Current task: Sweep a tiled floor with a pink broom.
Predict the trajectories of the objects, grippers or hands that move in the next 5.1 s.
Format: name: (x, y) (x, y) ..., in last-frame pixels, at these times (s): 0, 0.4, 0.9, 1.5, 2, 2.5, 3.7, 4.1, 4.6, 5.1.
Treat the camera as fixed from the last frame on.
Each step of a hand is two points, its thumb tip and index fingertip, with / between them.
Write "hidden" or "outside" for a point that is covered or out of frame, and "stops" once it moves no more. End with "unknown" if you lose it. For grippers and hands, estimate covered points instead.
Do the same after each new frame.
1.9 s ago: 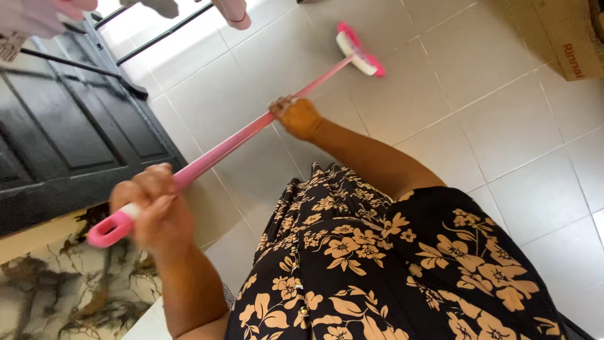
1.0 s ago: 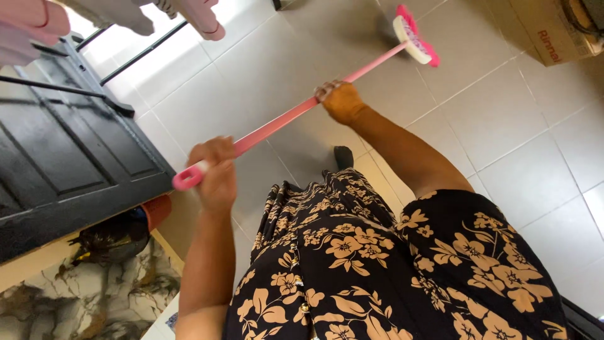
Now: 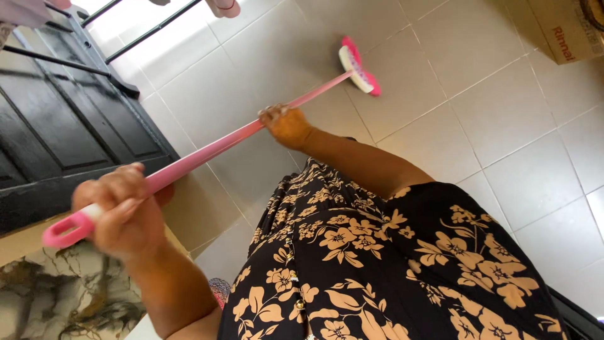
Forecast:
pink broom: (256, 126) (233, 147) (298, 108) (319, 81) (310, 47) (263, 96) (297, 112) (334, 78) (301, 92) (218, 142)
left hand: (130, 206)/(116, 213) (72, 254)/(55, 260) (204, 165)/(189, 164) (240, 137)/(227, 137) (256, 118)/(241, 120) (213, 185)/(201, 191) (222, 200)/(205, 202) (273, 142)/(258, 145) (234, 162)/(219, 166) (103, 245)/(95, 255)
right hand: (268, 123)/(262, 112) (246, 139)/(244, 131) (309, 106)/(306, 96) (329, 82)/(326, 74) (322, 40)/(319, 35) (279, 85)/(273, 78) (311, 100)/(304, 91) (343, 72)/(338, 63) (313, 88)/(305, 76) (236, 129)/(229, 123)

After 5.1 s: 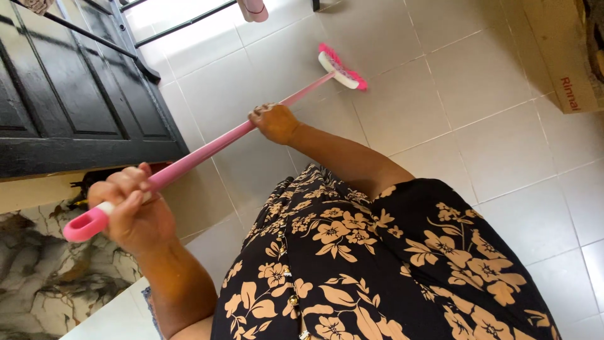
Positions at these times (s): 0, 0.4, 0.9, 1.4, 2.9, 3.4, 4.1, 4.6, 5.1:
pink broom: (246, 127) (287, 114) (356, 95) (314, 110) (334, 106) (346, 75) (273, 111) (244, 136) (347, 98)
left hand: (134, 196)/(124, 206) (170, 190)/(156, 194) (284, 124)/(272, 123) (228, 149)/(212, 147) (257, 143)/(242, 142) (296, 131)/(285, 129) (206, 185)/(189, 192) (132, 238)/(118, 247) (276, 149)/(262, 149)
right hand: (259, 122)/(253, 115) (296, 111)/(290, 103) (362, 99)/(358, 90) (319, 111)/(316, 102) (342, 111)/(338, 98) (352, 70)/(350, 67) (284, 106)/(279, 98) (258, 129)/(253, 123) (355, 103)/(347, 87)

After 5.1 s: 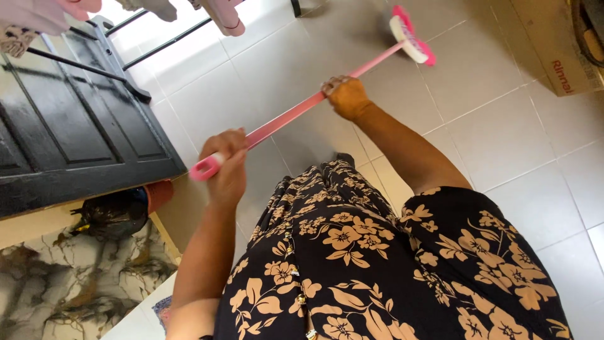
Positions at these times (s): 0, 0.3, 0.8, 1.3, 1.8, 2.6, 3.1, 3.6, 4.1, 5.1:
pink broom: (318, 97) (344, 93) (291, 116) (229, 150) (319, 109) (309, 119) (237, 149) (306, 122) (326, 111) (302, 75)
left hand: (242, 155)/(227, 156) (277, 136)/(263, 137) (205, 176)/(189, 178) (99, 245)/(86, 251) (240, 167)/(224, 167) (230, 169)/(215, 170) (101, 234)/(83, 238) (204, 168)/(189, 167) (243, 147)/(229, 146) (253, 141)/(238, 144)
right hand: (332, 101)/(324, 86) (352, 94)/(349, 84) (303, 118)/(296, 106) (247, 145)/(241, 137) (331, 112)/(324, 99) (320, 124)/(312, 110) (253, 146)/(248, 137) (317, 123)/(312, 113) (337, 116)/(333, 106) (312, 70)/(308, 65)

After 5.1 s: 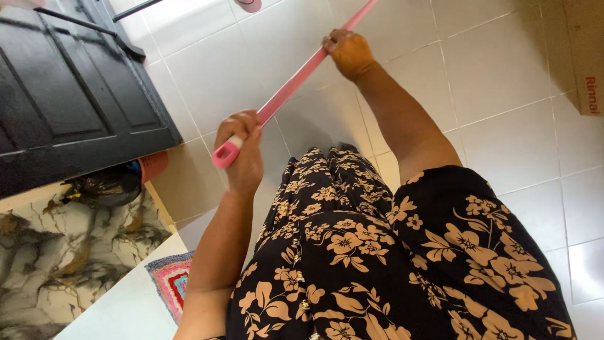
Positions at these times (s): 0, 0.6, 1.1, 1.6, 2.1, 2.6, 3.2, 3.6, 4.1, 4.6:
pink broom: (320, 55) (242, 126) (237, 141) (346, 86) (330, 78) (237, 120) (307, 106) (349, 94) (299, 122) (233, 155)
left hand: (260, 133)/(244, 136) (151, 236)/(134, 242) (102, 283)/(81, 288) (264, 141)/(248, 141) (249, 139)/(231, 138) (109, 217)/(92, 223) (194, 185)/(174, 182) (266, 144)/(249, 144) (182, 189)/(165, 192) (65, 262)/(48, 268)
right hand: (330, 46)/(326, 40) (260, 113)/(252, 103) (257, 128)/(251, 119) (359, 86)/(352, 72) (338, 74)/(333, 63) (254, 108)/(250, 99) (320, 99)/(316, 91) (355, 93)/(353, 81) (306, 115)/(303, 105) (247, 146)/(246, 139)

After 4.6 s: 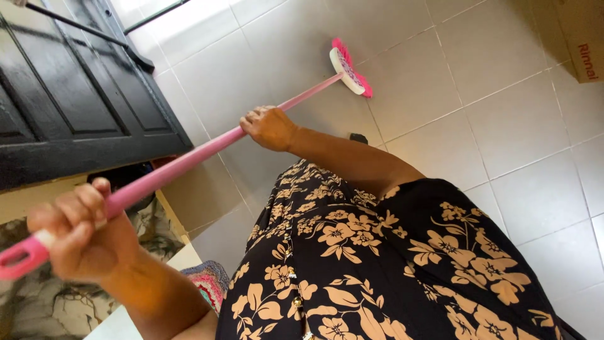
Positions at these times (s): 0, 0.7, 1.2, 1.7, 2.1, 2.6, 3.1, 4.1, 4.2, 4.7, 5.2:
pink broom: (238, 133) (330, 79) (348, 58) (349, 28) (305, 52) (248, 113) (257, 116) (312, 63) (294, 68) (222, 117) (306, 84)
left hand: (80, 229)/(64, 235) (253, 131)/(236, 130) (276, 105)/(259, 105) (304, 98)/(290, 95) (270, 132)/(254, 139) (180, 215)/(164, 223) (153, 238)/(139, 244) (247, 138)/(230, 140) (229, 147)/(211, 152) (112, 230)/(97, 238) (208, 177)/(190, 179)
right hand: (250, 130)/(249, 123) (339, 81)/(335, 70) (354, 63)/(351, 52) (354, 22)/(352, 18) (315, 46)/(309, 39) (263, 105)/(257, 97) (274, 108)/(266, 99) (324, 64)/(319, 54) (306, 67)/(302, 58) (238, 109)/(233, 103) (318, 82)/(314, 74)

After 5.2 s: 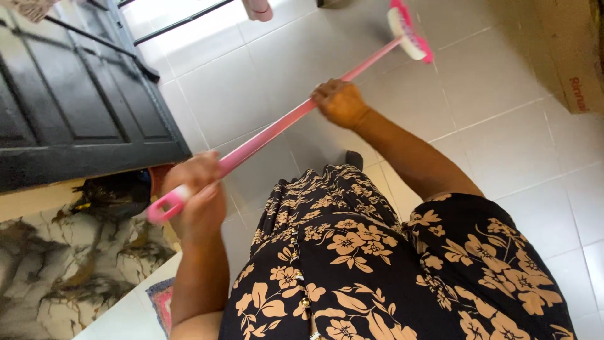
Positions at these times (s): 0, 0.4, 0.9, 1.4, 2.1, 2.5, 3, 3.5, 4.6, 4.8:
pink broom: (309, 105) (356, 90) (322, 103) (240, 138) (338, 102) (353, 97) (286, 116) (243, 137) (344, 93) (323, 101)
left hand: (213, 189)/(197, 190) (290, 139)/(276, 139) (248, 160)/(232, 161) (113, 228)/(102, 234) (258, 152)/(245, 151) (287, 143)/(273, 140) (177, 173)/(159, 179) (91, 223)/(73, 224) (279, 140)/(264, 139) (248, 153)/(232, 152)
right hand: (319, 102)/(316, 95) (362, 92)/(359, 82) (329, 104)/(326, 95) (254, 135)/(249, 130) (347, 101)/(344, 92) (359, 99)/(357, 89) (296, 115)/(288, 102) (255, 134)/(255, 130) (353, 94)/(347, 85) (332, 103)/(326, 94)

